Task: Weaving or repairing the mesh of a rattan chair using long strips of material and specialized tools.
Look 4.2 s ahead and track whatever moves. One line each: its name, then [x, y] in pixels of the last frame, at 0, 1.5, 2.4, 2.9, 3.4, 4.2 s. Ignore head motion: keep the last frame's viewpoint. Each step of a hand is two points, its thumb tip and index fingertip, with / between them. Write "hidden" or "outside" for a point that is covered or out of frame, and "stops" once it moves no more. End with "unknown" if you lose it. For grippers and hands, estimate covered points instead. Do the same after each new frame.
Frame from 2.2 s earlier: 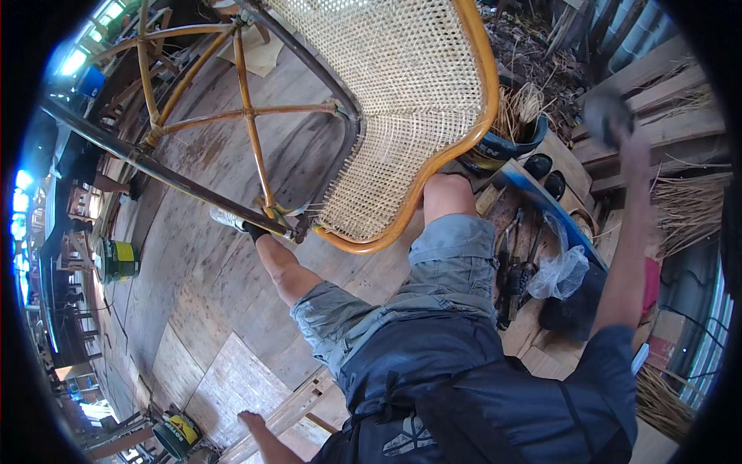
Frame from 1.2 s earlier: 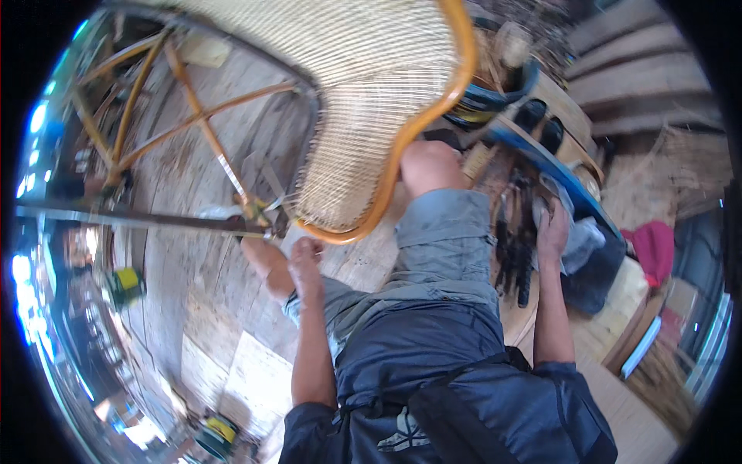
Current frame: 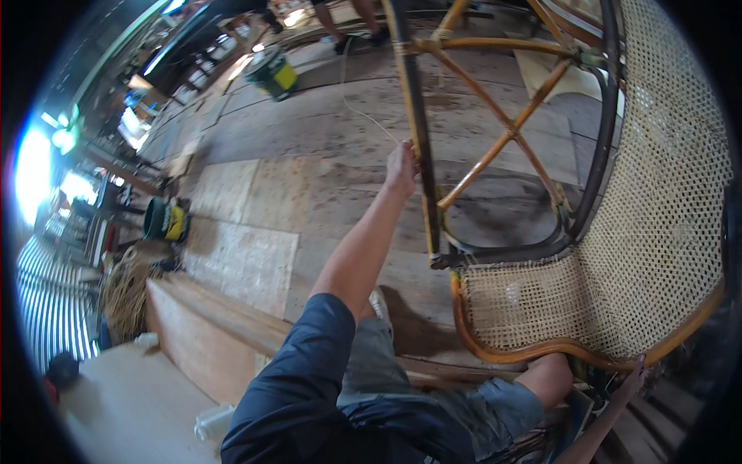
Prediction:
rattan chair with woven mesh: [576, 238] [570, 261] stops
thin rattan strip: [366, 117] [484, 217] [481, 229] [482, 222] [480, 268] [462, 382]
left hand: [412, 143]/[424, 144] [494, 305]/[493, 300] [475, 305]/[472, 300] [476, 308]/[475, 298] [452, 304]/[453, 298] [442, 390]/[446, 374]
right hand: [643, 357]/[641, 362] [644, 324]/[636, 319] [597, 295]/[601, 290] [566, 268]/[575, 263] [614, 393]/[609, 387] [464, 392]/[470, 382]

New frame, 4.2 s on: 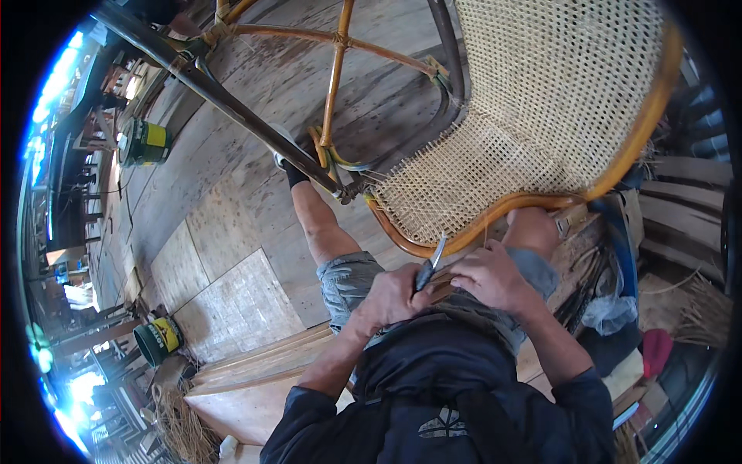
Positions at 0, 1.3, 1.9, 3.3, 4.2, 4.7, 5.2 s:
thin rattan strip: [446, 276] [471, 253] [484, 209] [566, 243] hidden hidden hidden
small metal knife: [431, 262] [386, 255] [359, 199] [525, 265] [390, 221] [379, 227] [393, 216]
left hand: [435, 296]/[429, 279] [393, 263]/[386, 257] [365, 213]/[358, 212] [509, 272]/[517, 258] [396, 220]/[394, 226] [389, 226]/[394, 239] [398, 235]/[383, 223]
right hand: [454, 284]/[454, 272] [535, 251]/[537, 249] [593, 210]/[596, 208] [596, 238]/[589, 219] unknown

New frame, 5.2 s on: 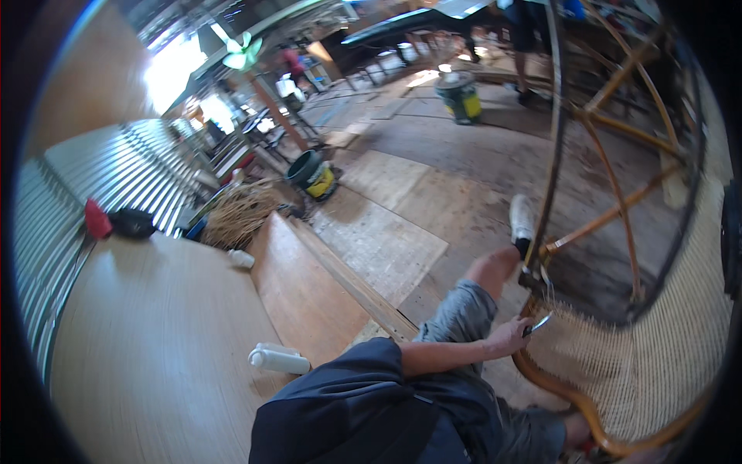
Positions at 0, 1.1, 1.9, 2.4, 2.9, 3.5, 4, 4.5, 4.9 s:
rattan chair with woven mesh: [635, 327] [633, 319] [619, 322] [632, 323] [622, 326] [628, 327] [620, 330] [627, 327] [627, 327]
thin rattan strip: hidden outside hidden hidden hidden [623, 460] [628, 452] [564, 410] [582, 408]
small metal knife: [538, 324] [524, 359] [535, 362] [541, 363] [553, 393] [567, 431] [573, 442] [568, 393] [573, 346]
left hand: [527, 336]/[529, 320] [519, 366]/[520, 358] [521, 370]/[520, 369] [524, 376]/[540, 362] [532, 385]/[537, 381] [563, 421]/[579, 419] [570, 430]/[590, 427] [562, 396]/[565, 392] [560, 338]/[560, 336]

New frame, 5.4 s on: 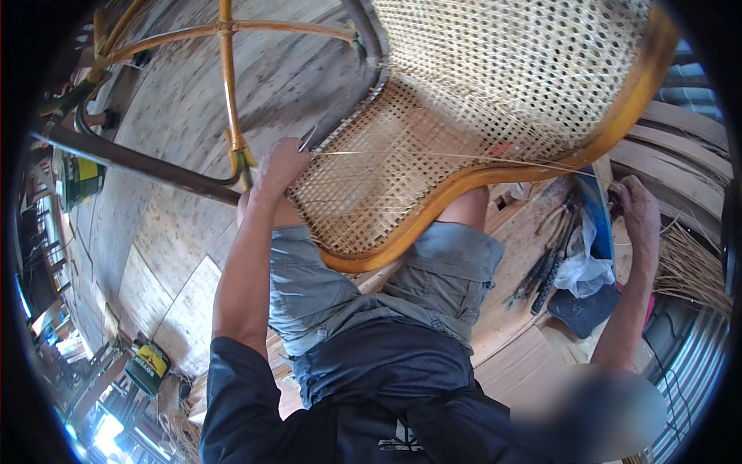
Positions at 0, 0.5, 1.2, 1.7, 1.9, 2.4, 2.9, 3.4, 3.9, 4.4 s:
thin rattan strip: [487, 158] [519, 225] [549, 158] [555, 157] [553, 156] [552, 154] [549, 155] [548, 154] [548, 154] [556, 163]
small metal knife: [307, 139] [499, 200] [493, 194] [508, 166] [518, 148] [541, 152] [529, 142] [531, 149] [529, 149] [514, 176]
left hand: [311, 154]/[306, 156] [504, 220]/[497, 220] [490, 200]/[481, 195] [493, 179]/[486, 173] [499, 157]/[494, 152] [520, 165]/[515, 163] [509, 143]/[506, 139] [512, 156]/[508, 154] [510, 154]/[509, 149] [508, 182]/[498, 184]
right hand: [625, 191]/[627, 188] [527, 231]/[524, 225] [573, 155]/[578, 157] [567, 161]/[575, 165] [565, 159]/[572, 163] [563, 160]/[570, 164] [558, 158]/[565, 162] [559, 160]/[566, 163] [559, 159]/[564, 159] [570, 171]/[573, 168]

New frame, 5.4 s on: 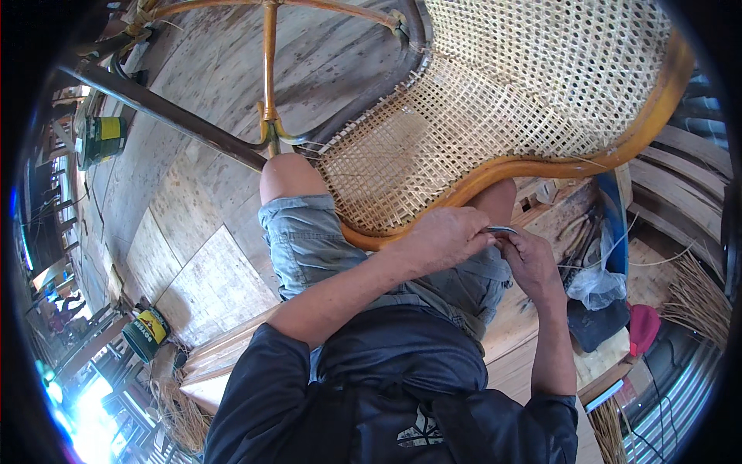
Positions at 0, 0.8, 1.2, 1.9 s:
thin rattan strip: [566, 267] [560, 205] [577, 165] [579, 156]
small metal knife: [500, 230] [540, 170] [555, 146] [563, 149]
left hand: [484, 234]/[476, 225] [539, 185]/[523, 182] [542, 151]/[532, 148] [539, 144]/[538, 143]
right hand: [503, 241]/[498, 233] [564, 214]/[564, 204] [586, 177]/[588, 180] [584, 166]/[590, 170]

